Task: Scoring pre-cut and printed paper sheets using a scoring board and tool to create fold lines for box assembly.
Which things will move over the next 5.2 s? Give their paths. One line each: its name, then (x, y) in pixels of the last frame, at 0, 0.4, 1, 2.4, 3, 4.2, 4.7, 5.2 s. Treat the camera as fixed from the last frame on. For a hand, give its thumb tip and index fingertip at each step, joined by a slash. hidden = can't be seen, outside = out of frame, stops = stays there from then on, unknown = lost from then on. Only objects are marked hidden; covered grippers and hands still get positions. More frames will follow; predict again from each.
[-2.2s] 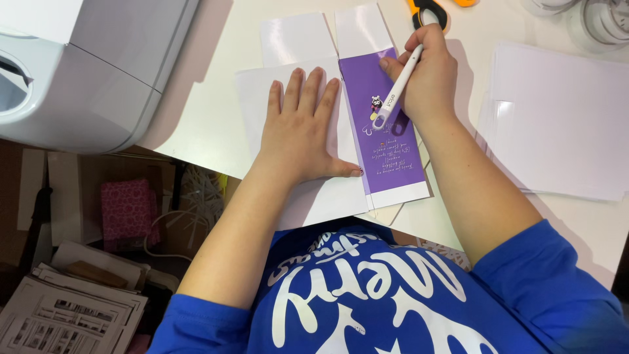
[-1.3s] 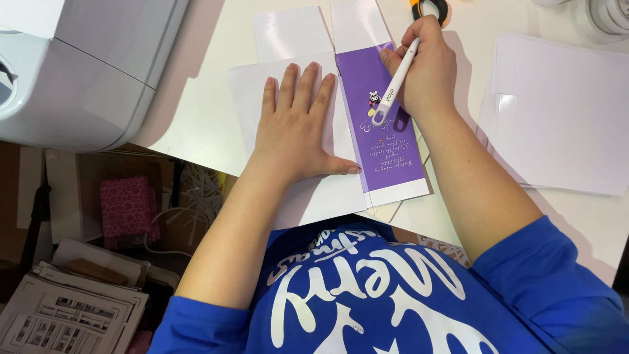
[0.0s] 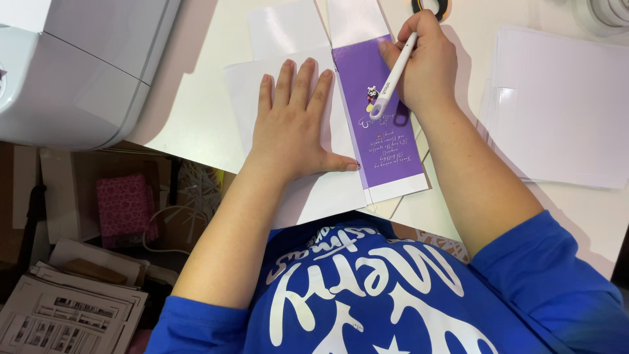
white Cricut scoring stylus: (394, 76) (411, 117) (423, 158) (408, 52) (395, 53) (436, 186) (430, 97) (387, 57)
left hand: (358, 166)/(327, 70) (358, 166)/(328, 70) (358, 165)/(325, 69) (360, 166)/(326, 71) (347, 129)/(328, 73) stops
right hand: (383, 43)/(402, 43) (381, 88)/(408, 80) (393, 135)/(416, 120) (349, 49)/(360, 45) (346, 45)/(357, 55) (379, 172)/(388, 180) (368, 94)/(382, 101) (344, 46)/(353, 56)

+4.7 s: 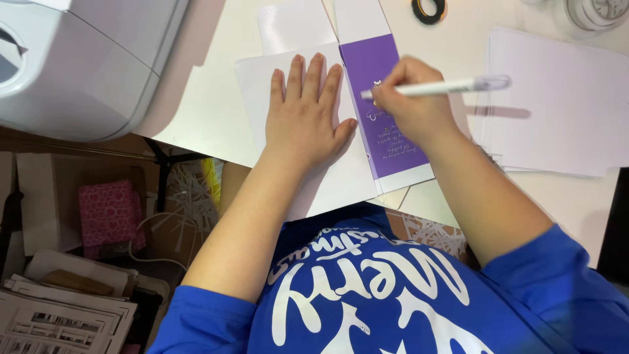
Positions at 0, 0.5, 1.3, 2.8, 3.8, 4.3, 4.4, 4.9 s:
white Cricut scoring stylus: (436, 88) (393, 52) (444, 194) (366, 187) (540, 113) outside (624, 115) (601, 109)
box template sheet with purple print and white back: (367, 113) (367, 113) (367, 113) (391, 57) (379, 66) (547, 110) (551, 104) (543, 101)
left hand: (355, 118)/(336, 65) (355, 120)/(335, 66) (358, 120)/(342, 65) (272, 110)/(334, 47) (296, 48)/(295, 31) (500, 118)/(461, 70) (517, 114)/(475, 67) (510, 95)/(467, 55)
right hand: (376, 87)/(390, 93) (352, 41)/(360, 51) (396, 187)/(406, 197) (323, 159)/(355, 135) (496, 83)/(532, 68) outside outside (617, 105)/outside

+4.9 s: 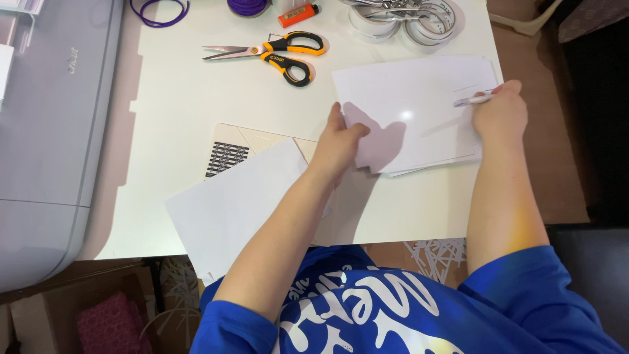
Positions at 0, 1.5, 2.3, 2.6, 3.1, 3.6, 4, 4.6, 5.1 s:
white Cricut scoring stylus: (476, 99) (403, 126) (374, 156) (373, 152) (363, 153) (279, 222) (277, 227) (285, 183) (387, 121)
box template sheet with purple print and white back: (417, 114) (379, 118) (366, 126) (364, 128) (247, 200) stops
plain white rectangular sheet: (239, 205) (239, 205) (239, 205) (239, 205) (239, 205) (226, 194) (222, 184) (235, 182) (328, 155)
glossy white box template sheet: hidden hidden hidden hidden outside outside outside outside (135, 156)
left hand: (364, 129)/(333, 105) (387, 169)/(367, 120) (328, 155)/(295, 124) (354, 170)/(325, 141) (304, 141)/(291, 106) outside (27, 141)/outside outside (260, 201)/(256, 181)
right hand: (484, 93)/(498, 96) (391, 108)/(405, 102) (354, 135)/(367, 118) (351, 135)/(365, 121) (345, 127)/(346, 118) (262, 232)/(267, 207) (264, 207)/(246, 210) (293, 164)/(266, 174) (338, 118)/(339, 122)

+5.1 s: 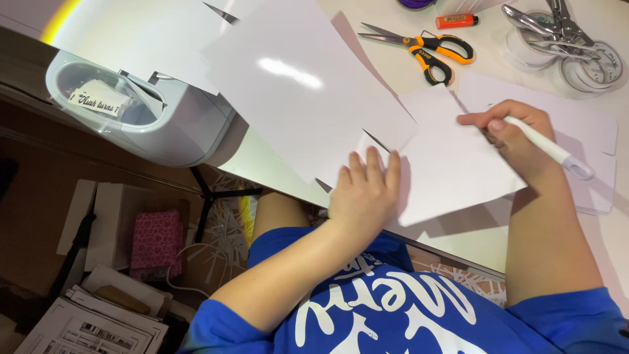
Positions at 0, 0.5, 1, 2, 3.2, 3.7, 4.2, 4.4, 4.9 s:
white Cricut scoring stylus: (541, 143) (554, 152) (494, 161) (400, 221) (397, 78) (401, 84) (385, 121) (381, 129) (395, 116)
plain white rectangular sheet: (454, 155) (500, 151) (484, 154) (492, 151) stops
glossy white box template sheet: (307, 93) (346, 128) (350, 136) (348, 129) (345, 146) (341, 153) (330, 153) (331, 154) (329, 148)
left hand: (387, 171)/(391, 152) (400, 196)/(414, 180) (354, 197)/(369, 180) (326, 122)/(304, 91) (349, 146)/(349, 108) (285, 126)/(288, 96) (281, 133)/(280, 104) (283, 131)/(282, 104) (291, 128)/(290, 101)
right hand: (487, 124)/(483, 129) (519, 145)/(526, 138) (467, 148)/(475, 144) (390, 195)/(399, 203) (391, 78)/(397, 64) (403, 82)/(411, 75) (376, 113)/(391, 106) (383, 118)/(391, 115) (402, 101)/(408, 102)

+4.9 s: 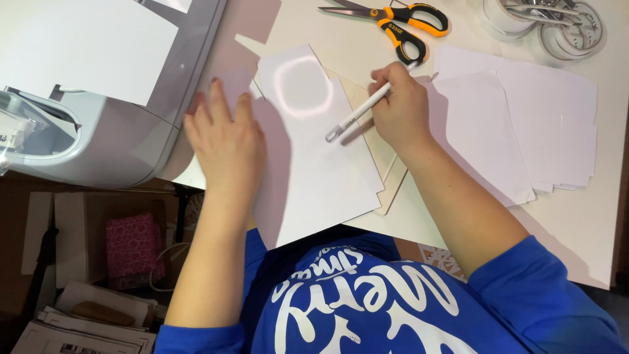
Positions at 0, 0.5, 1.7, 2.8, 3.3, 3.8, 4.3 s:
white Cricut scoring stylus: (367, 105) (355, 122) (348, 123) (346, 123) (346, 122) (346, 127) (376, 114)
glossy white box template sheet: (297, 148) (291, 143) (287, 135) (287, 134) (286, 133) stops
left hand: (251, 128)/(245, 98) (341, 140)/(324, 102) (336, 134)/(326, 93) (292, 124)/(259, 89) (298, 129)/(315, 95) (317, 109)/(319, 75) (324, 113)/(320, 76)
right hand: (373, 87)/(380, 89) (344, 110)/(361, 102) (336, 121)/(341, 70) (335, 118)/(340, 76) (335, 118)/(340, 69) (337, 119)/(336, 79) (364, 100)/(379, 92)

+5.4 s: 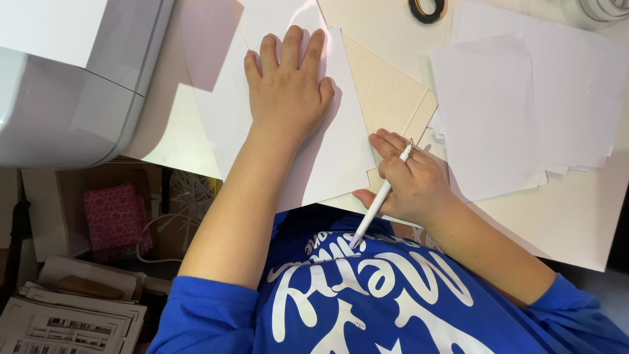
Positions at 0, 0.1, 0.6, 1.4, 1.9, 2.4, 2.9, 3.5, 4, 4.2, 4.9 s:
white Cricut scoring stylus: (380, 196) (381, 195) (381, 195) (386, 32) (389, 50) (423, 145) (443, 107) (373, 44) (405, 171) (422, 199) (397, 193)
left hand: (322, 80)/(316, 34) (323, 80)/(318, 34) (342, 107)/(320, 42) (345, 130)/(316, 46) (342, 135)/(314, 41) (342, 133)/(315, 42) (342, 133)/(313, 40) (341, 134)/(313, 41) (342, 133)/(315, 39) (344, 134)/(315, 39) (353, 135)/(346, 89)
right hand: (352, 191)/(386, 173) (352, 192)/(384, 172) (352, 190)/(383, 171) (343, 28)/(344, 30) (352, 50)/(351, 58) (377, 133)/(381, 143) (386, 99)/(389, 107) (339, 35)/(338, 42) (368, 145)/(366, 151) (381, 176)/(379, 184) (370, 159)/(365, 156)

